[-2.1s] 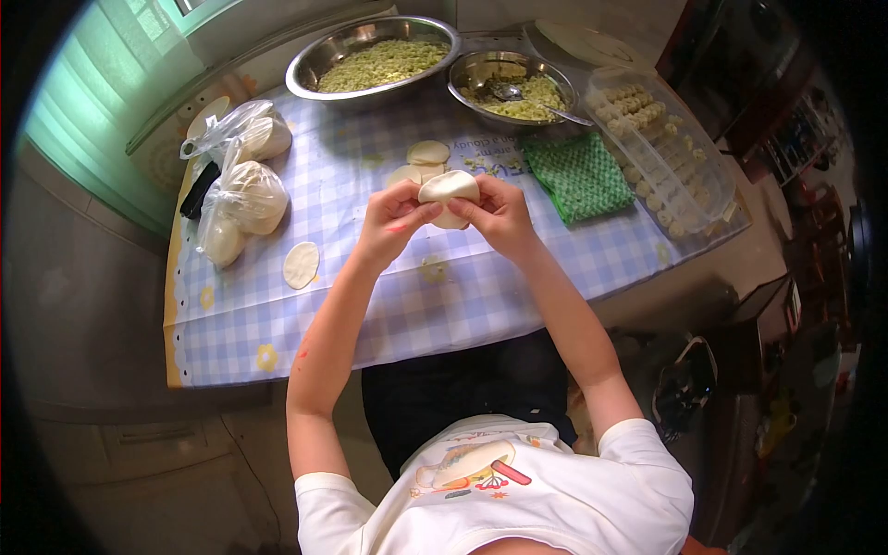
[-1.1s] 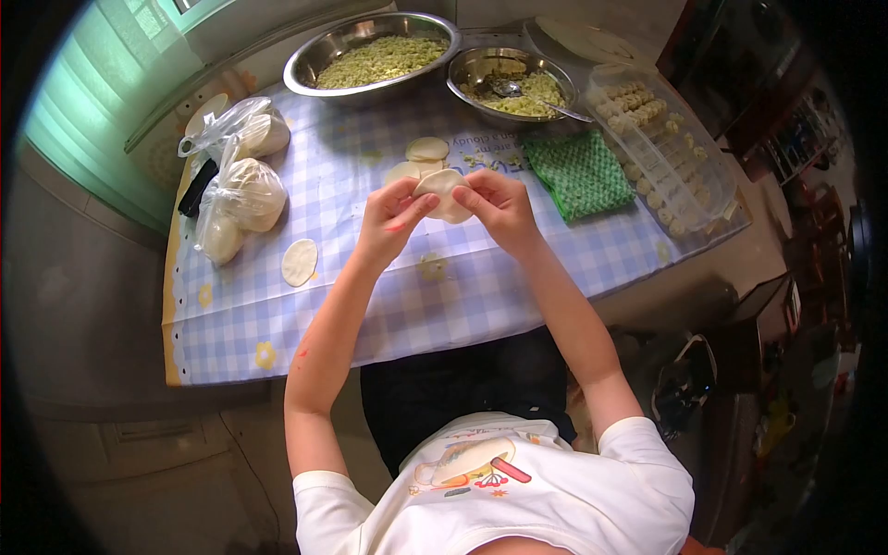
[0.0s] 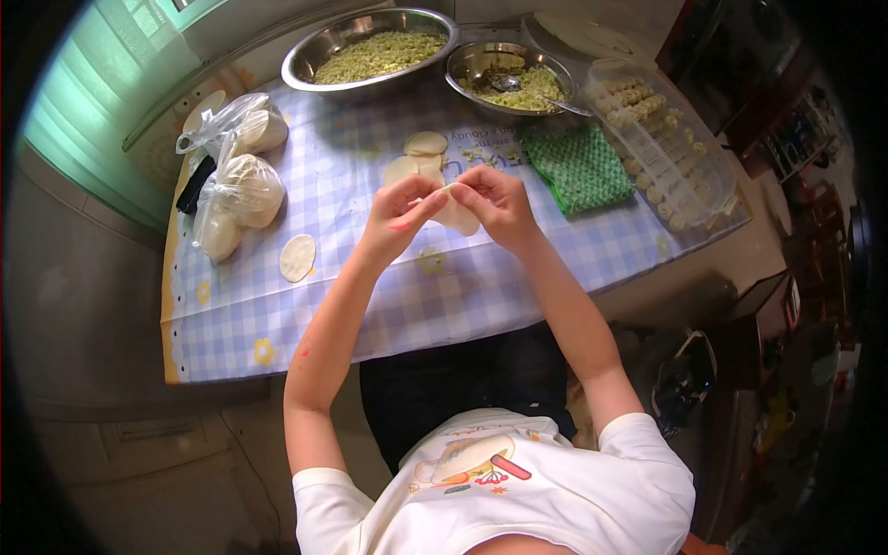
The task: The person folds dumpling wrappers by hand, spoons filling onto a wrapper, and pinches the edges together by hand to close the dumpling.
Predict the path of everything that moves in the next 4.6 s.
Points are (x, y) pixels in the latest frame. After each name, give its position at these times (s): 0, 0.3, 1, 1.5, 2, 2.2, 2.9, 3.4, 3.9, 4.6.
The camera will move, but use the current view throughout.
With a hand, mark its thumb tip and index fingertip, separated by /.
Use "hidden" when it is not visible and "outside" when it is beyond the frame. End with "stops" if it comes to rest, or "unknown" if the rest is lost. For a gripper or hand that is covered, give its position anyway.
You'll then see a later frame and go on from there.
round white dumpling wrapper: (450, 207) (446, 206) (440, 183) (440, 186) (440, 204) (388, 255) (305, 294) (302, 294) (310, 299) (310, 299)
left hand: (445, 195)/(444, 197) (441, 192)/(442, 195) (424, 180)/(431, 175) (419, 183)/(433, 165) (427, 209)/(436, 197) (376, 251)/(385, 234) (277, 305)/(274, 285) (327, 341)/(301, 302) (319, 340)/(297, 306) (404, 170)/(393, 161)
right hand: (455, 192)/(454, 192) (451, 193)/(452, 195) (456, 186)/(453, 178) (452, 196)/(451, 175) (448, 194)/(442, 187) (396, 225)/(392, 220) (305, 266)/(309, 264) (338, 328)/(316, 280) (391, 256)/(378, 216) (477, 164)/(476, 161)

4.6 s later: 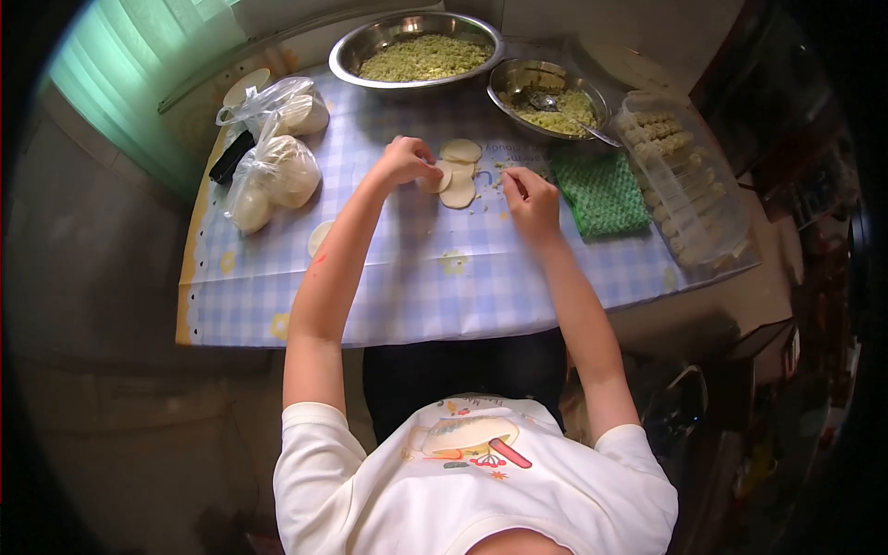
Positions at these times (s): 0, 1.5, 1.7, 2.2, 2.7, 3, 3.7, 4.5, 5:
round white dumpling wrapper: (436, 178) (439, 196) (441, 198) (444, 201) (446, 206) (439, 210) (447, 207) (439, 211) (437, 205)
left hand: (438, 173)/(429, 163) (434, 195)/(433, 177) (431, 194)/(433, 184) (436, 193)/(433, 187) (439, 197)/(436, 191) (433, 195)/(431, 193) (440, 197)/(441, 197) (435, 194)/(439, 197) (427, 189)/(429, 192)
right hand: (508, 179)/(507, 176) (456, 195)/(457, 190) (453, 197)/(456, 192) (453, 195)/(455, 191) (455, 198)/(461, 194) (447, 201)/(454, 200) (452, 200)/(460, 201) (446, 202)/(450, 203) (447, 198)/(450, 204)

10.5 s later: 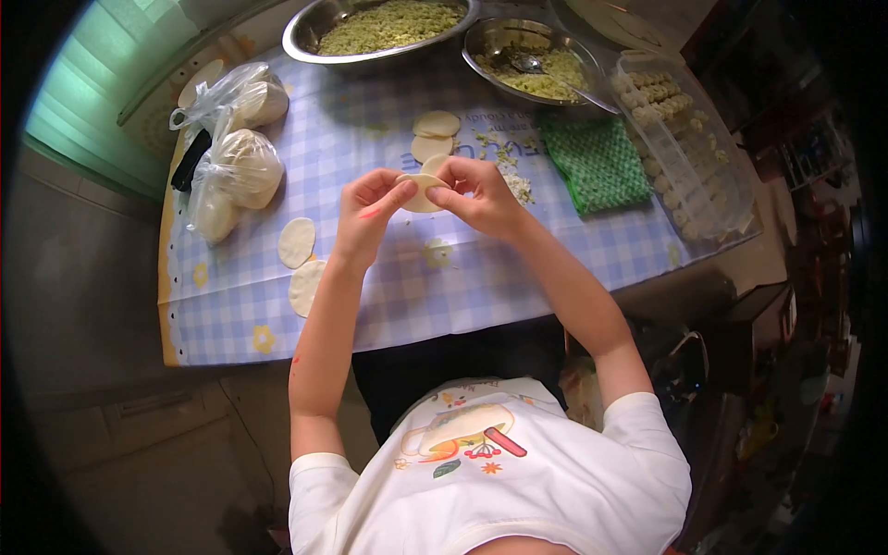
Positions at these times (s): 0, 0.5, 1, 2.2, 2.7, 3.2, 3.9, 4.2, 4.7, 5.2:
round white dumpling wrapper: (423, 193) (423, 207) (438, 177) (430, 191) (424, 178) (424, 179) (422, 175) (425, 194) (422, 244) (422, 244)
left hand: (415, 185)/(415, 182) (415, 185)/(418, 186) (417, 184)/(425, 184) (421, 187)/(423, 185) (410, 182)/(413, 177) (422, 195)/(417, 185) (421, 192)/(416, 178) (413, 192)/(412, 189) (413, 185)/(414, 183) (395, 247)/(397, 229)
right hand: (429, 192)/(432, 192) (428, 190)/(432, 193) (447, 163)/(446, 166) (433, 182)/(430, 184) (429, 188)/(425, 179) (430, 192)/(426, 182) (434, 191)/(427, 175) (436, 190)/(432, 183) (433, 185)/(426, 180) (449, 237)/(441, 219)

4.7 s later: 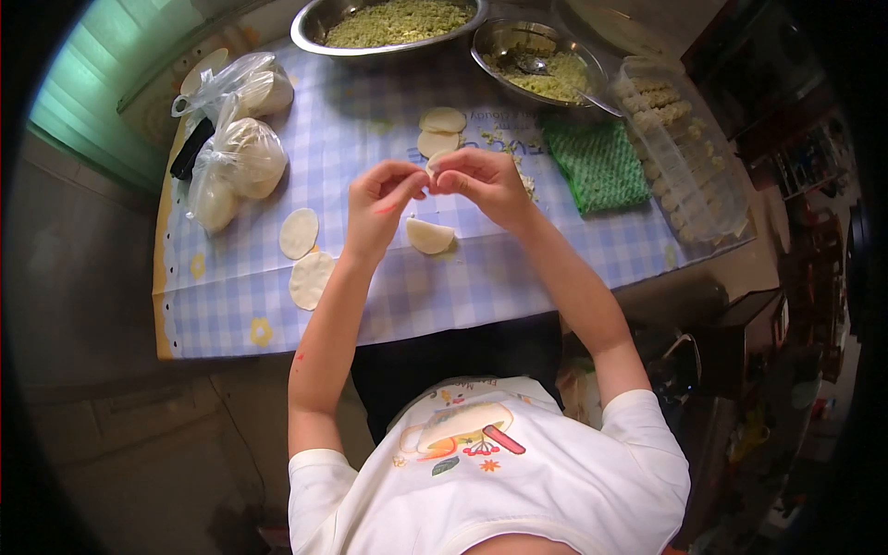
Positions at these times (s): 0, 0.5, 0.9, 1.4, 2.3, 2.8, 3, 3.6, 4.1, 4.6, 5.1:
round white dumpling wrapper: (430, 236) (430, 236) (438, 239) (436, 230) (436, 202) (436, 211) (432, 214) (431, 194) (431, 201) (438, 196) (441, 203)
left hand: (423, 177)/(424, 175) (402, 239)/(405, 221) (422, 252)/(425, 237) (421, 235)/(420, 222) (424, 194)/(424, 192) (427, 197)/(429, 196) (427, 199)/(426, 196) (429, 202)/(428, 199) (437, 211)/(434, 200) (446, 222)/(446, 201) (430, 207)/(430, 203)
right hand: (444, 178)/(436, 173) (456, 230)/(449, 212) (463, 241)/(456, 232) (455, 221)/(456, 214) (453, 178)/(447, 187) (445, 193)/(444, 201) (441, 204)/(441, 206) (443, 214)/(440, 202) (446, 205)/(445, 205) (452, 206)/(445, 197) (446, 207)/(439, 198)

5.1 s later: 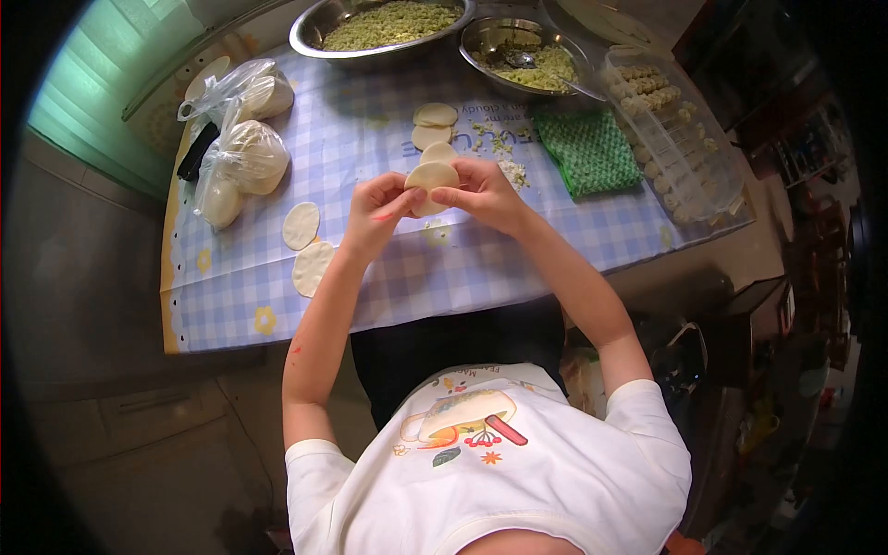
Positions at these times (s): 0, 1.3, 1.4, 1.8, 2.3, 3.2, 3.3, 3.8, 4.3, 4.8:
round white dumpling wrapper: (431, 187) (435, 206) (432, 206) (433, 188) (433, 179) (435, 175) (433, 175) (434, 184) (430, 193) (434, 207)

